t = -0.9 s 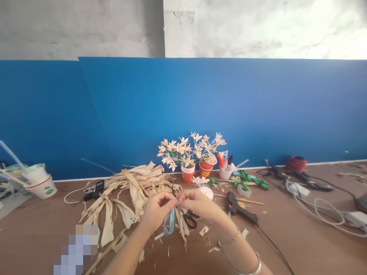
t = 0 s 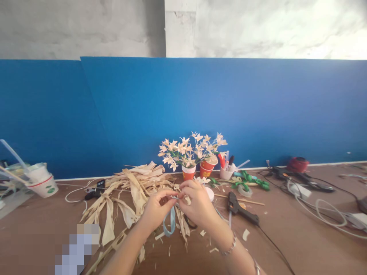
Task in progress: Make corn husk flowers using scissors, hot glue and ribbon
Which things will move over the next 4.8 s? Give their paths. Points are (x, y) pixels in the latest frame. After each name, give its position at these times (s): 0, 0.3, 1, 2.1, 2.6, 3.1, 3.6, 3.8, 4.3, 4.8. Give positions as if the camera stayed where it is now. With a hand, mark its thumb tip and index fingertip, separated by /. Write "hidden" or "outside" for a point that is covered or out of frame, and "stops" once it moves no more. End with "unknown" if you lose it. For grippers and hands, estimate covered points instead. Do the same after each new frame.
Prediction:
left hand: (176, 200)/(178, 195) (176, 201)/(177, 200) (174, 198)/(176, 198) (173, 199)/(173, 203) (171, 199)/(174, 198) (173, 199)/(174, 202) (176, 198)/(176, 199) (177, 203)/(176, 199) (175, 205)/(174, 206) (176, 205)/(173, 209)
right hand: (182, 199)/(180, 201) (182, 203)/(179, 205) (182, 199)/(179, 201) (176, 208)/(174, 205) (181, 201)/(177, 204) (178, 207)/(177, 206) (181, 201)/(180, 203) (180, 201)/(178, 203) (177, 207)/(176, 212) (177, 210)/(176, 212)

